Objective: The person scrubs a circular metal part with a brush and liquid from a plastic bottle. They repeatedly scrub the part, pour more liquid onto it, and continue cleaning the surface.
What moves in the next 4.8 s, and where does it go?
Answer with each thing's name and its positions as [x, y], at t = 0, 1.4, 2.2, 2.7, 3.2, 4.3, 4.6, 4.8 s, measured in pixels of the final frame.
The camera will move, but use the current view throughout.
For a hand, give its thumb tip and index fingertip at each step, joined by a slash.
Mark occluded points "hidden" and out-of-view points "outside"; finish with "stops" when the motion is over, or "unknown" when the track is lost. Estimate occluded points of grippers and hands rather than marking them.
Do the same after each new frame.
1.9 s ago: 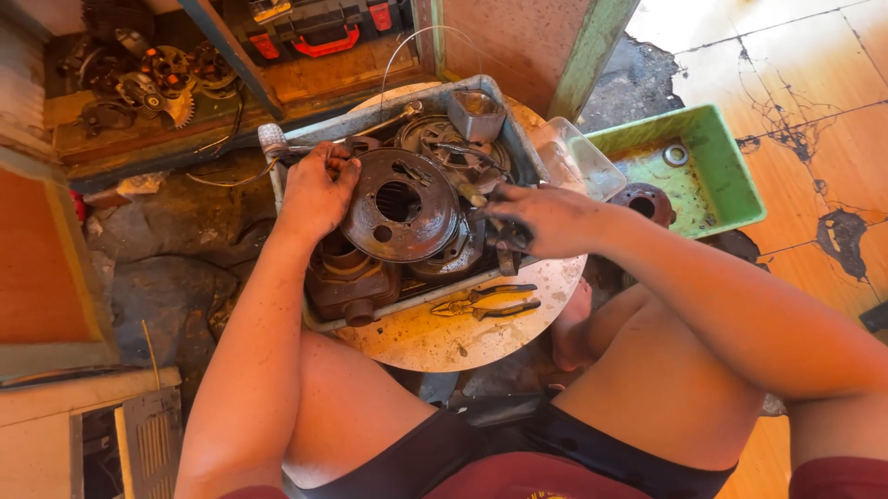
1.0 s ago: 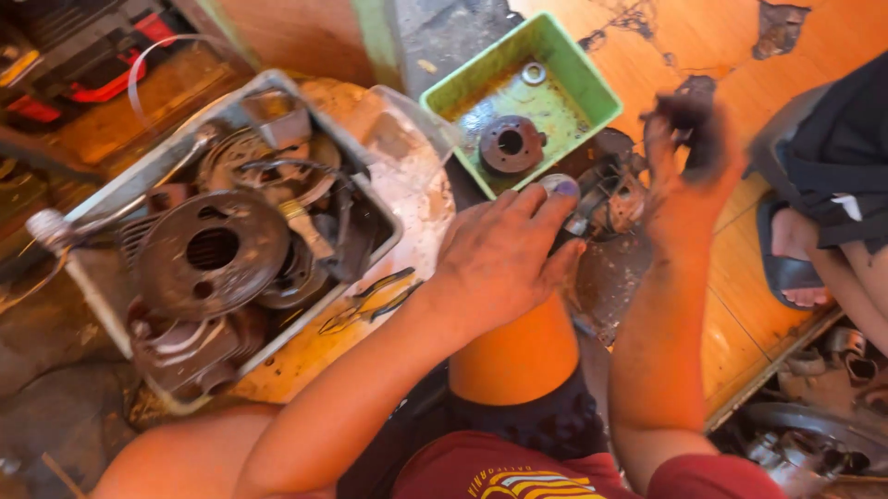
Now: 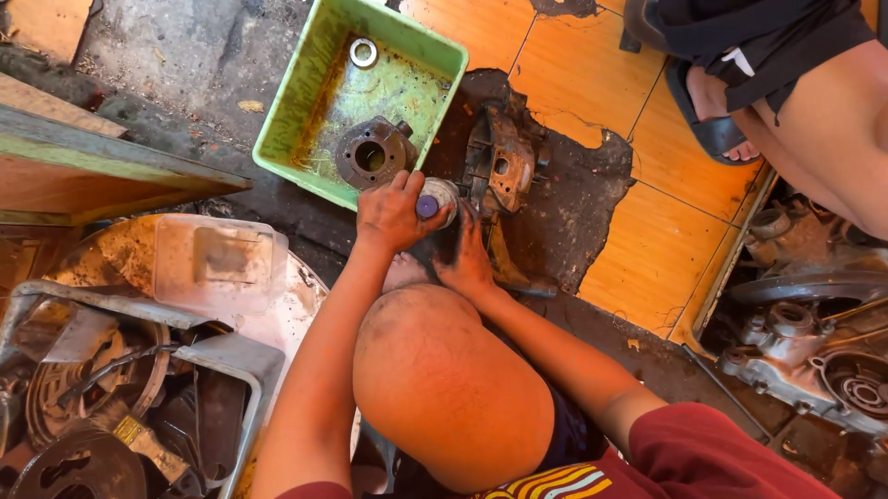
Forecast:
dirty plastic bottle with blue cap: [436, 204] [203, 201] [120, 211] [17, 319] [7, 313] [57, 295] stops
left hand: [449, 212]/[417, 190] [166, 331]/[180, 253] [158, 293]/[195, 232] [247, 312]/[279, 285] [248, 318]/[295, 324] [265, 331]/[292, 345] [266, 329]/[293, 333] [265, 329]/[284, 319]
right hand: [436, 255]/[459, 202] [90, 228]/[125, 148] outside outside outside [5, 352]/outside [5, 353]/outside [6, 354]/outside

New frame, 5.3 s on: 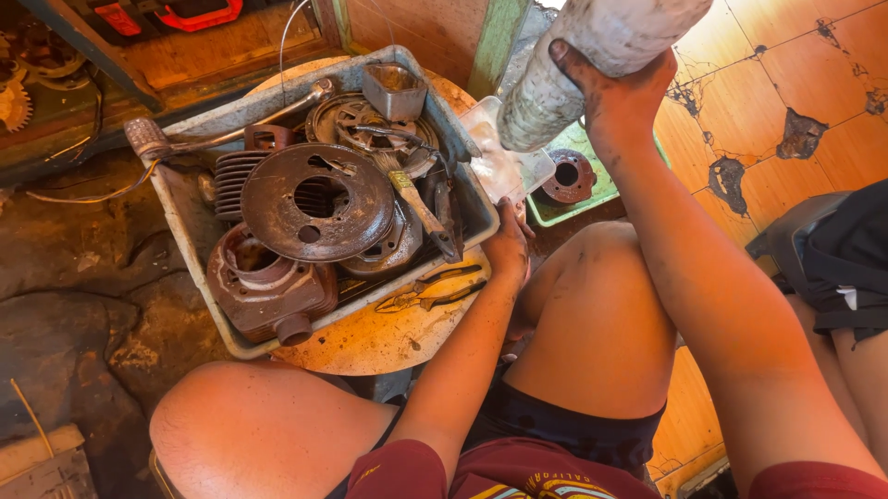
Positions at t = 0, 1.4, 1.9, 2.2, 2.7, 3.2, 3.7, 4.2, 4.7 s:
left hand: [502, 200]/[514, 213] [570, 125]/[563, 72] [571, 108]/[562, 40] [575, 115]/[572, 42] [574, 125]/[572, 60] [568, 128]/[568, 68] stops
right hand: [557, 45]/[603, 17] [542, 63]/[589, 21] [549, 41]/outside [549, 53]/[606, 11] [551, 64]/[607, 28] [545, 66]/[597, 23] stops

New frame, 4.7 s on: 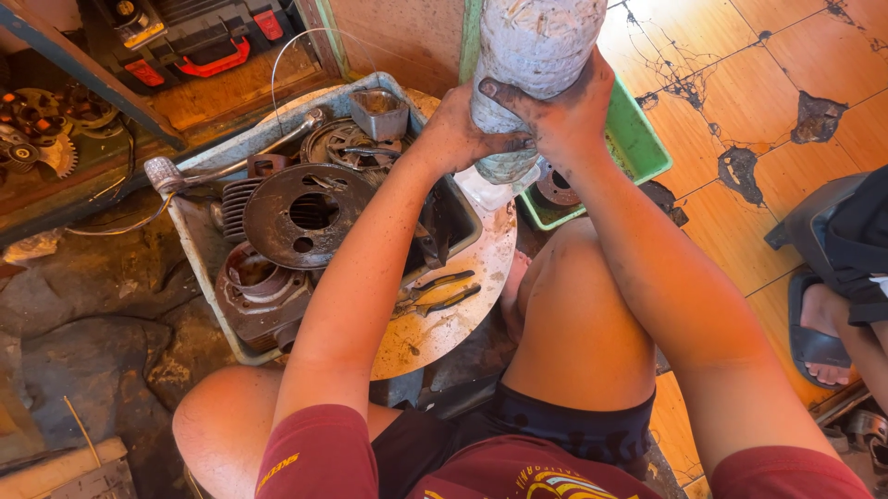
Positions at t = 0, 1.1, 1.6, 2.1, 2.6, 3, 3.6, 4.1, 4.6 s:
dirty plastic bottle with blue cap: [529, 68] [545, 185] [595, 195] [637, 202] [602, 219] [601, 224] [587, 230] [575, 234] [575, 234]
paintbrush with dark handle: [429, 249] [429, 249] [429, 249] [429, 249] [429, 249] [429, 249] [429, 249] [491, 90] [485, 121]
left hand: [530, 137]/[524, 84] [543, 162]/[606, 136] [486, 160]/[491, 133] [459, 157]/[467, 148] [393, 122]/[397, 98] [326, 176]/[331, 158] [368, 228]/[370, 197] [375, 219]/[367, 195] [281, 208]/[248, 198]
right hand: [492, 81]/[539, 34] [555, 121]/[547, 80] unknown

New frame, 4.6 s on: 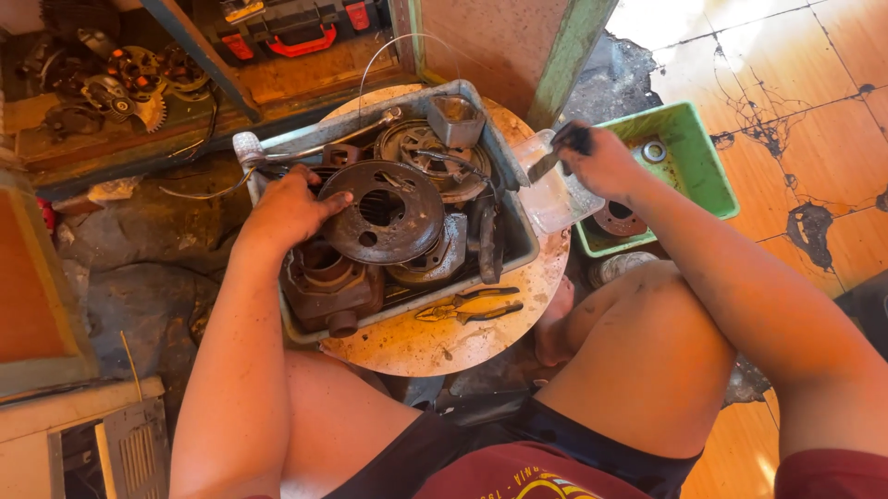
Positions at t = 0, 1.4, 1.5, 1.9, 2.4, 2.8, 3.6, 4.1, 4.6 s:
round rusty metal plate with holes: [382, 212] [392, 168] [403, 162] [395, 165] [351, 146] [363, 166] [372, 177] [376, 171] [367, 157]
paintbrush with dark handle: [558, 152] [453, 115] [441, 126] [472, 110] [462, 139] [459, 121] [448, 130] [442, 140] [432, 203]
left hand: [348, 205]/[318, 189] [316, 121]/[369, 145] [323, 116]/[366, 134] [315, 147]/[353, 161] [259, 140]/[312, 146] [264, 142]/[325, 153] [258, 155]/[298, 153] [272, 154]/[349, 137] [270, 147]/[293, 143]
right hand: [558, 158]/[551, 154] [443, 95]/[438, 95] [431, 112]/[425, 107] [457, 104]/[448, 98] [438, 136]/[434, 136] [440, 121]/[431, 115] [434, 138]/[421, 126] [438, 157]/[421, 139] [428, 200]/[406, 198]

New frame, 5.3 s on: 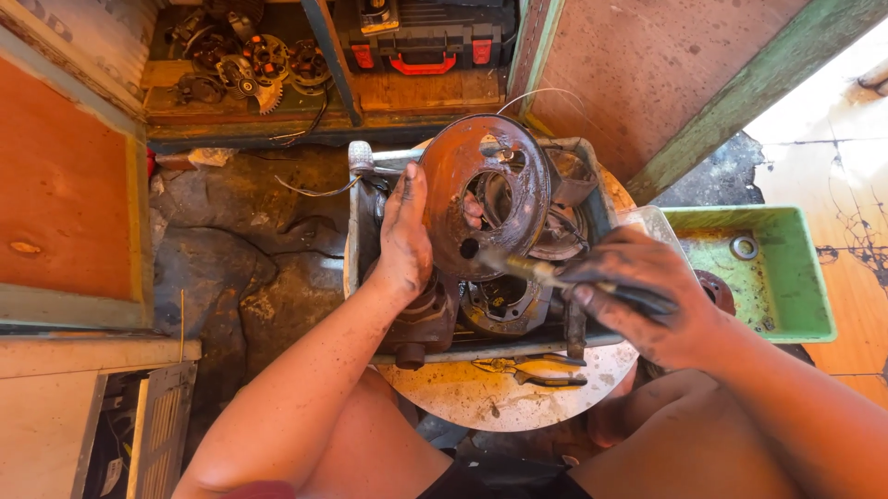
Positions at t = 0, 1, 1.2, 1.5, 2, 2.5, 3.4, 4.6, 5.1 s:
round rusty metal plate with holes: [484, 198] [474, 212] [481, 215] [482, 216] [491, 214] [479, 202] [482, 203] [509, 227] [506, 226]
paintbrush with dark handle: [569, 280] [671, 216] [648, 224] [661, 210] [593, 248] [594, 233] [581, 248] [544, 311] [603, 236]
left hand: [407, 184]/[421, 176] [414, 178]/[406, 172] [426, 183]/[410, 169] [424, 179]/[420, 172] [434, 169]/[457, 180] [405, 165]/[433, 179] [421, 174]/[435, 171] [424, 204]/[434, 193] [424, 186]/[463, 199]
right hand: [582, 290]/[560, 286] [662, 208]/[656, 215] [647, 223]/[641, 235] [669, 207]/[654, 215] [602, 258]/[582, 254] [603, 238]/[590, 242] [595, 252]/[579, 261] [548, 316]/[530, 309] [601, 246]/[592, 246]

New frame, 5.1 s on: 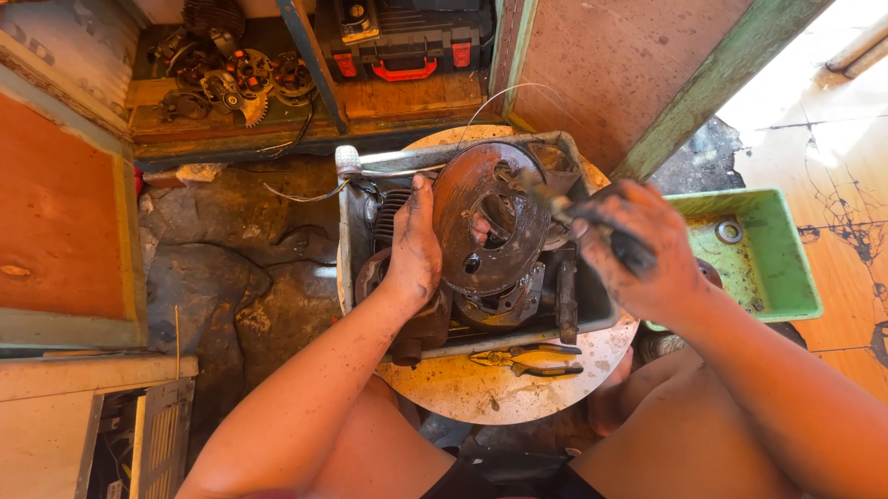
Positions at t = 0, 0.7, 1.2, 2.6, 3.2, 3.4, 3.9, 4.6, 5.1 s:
round rusty metal plate with holes: [491, 218] [459, 198] [459, 198] [495, 220] [471, 202] [462, 196] [475, 195] [474, 199] [486, 192]
paintbrush with dark handle: [583, 219] [532, 285] [563, 225] [537, 227] [636, 157] [692, 158] [630, 217] [693, 169] [556, 274]
left hand: [408, 184]/[447, 194] [384, 166]/[425, 181] [398, 162]/[440, 179] [407, 178]/[429, 179] [414, 166]/[438, 178] [410, 160]/[444, 167] [433, 157]/[434, 145] [413, 160]/[402, 171] [430, 163]/[428, 164]
right hand: [582, 228]/[574, 230] [532, 287]/[520, 290] [568, 224]/[561, 232] [546, 250]/[531, 237] [642, 140]/[630, 161] [702, 125]/[690, 154] [632, 209]/[629, 218] [708, 141]/[691, 171] [561, 270]/[557, 282]

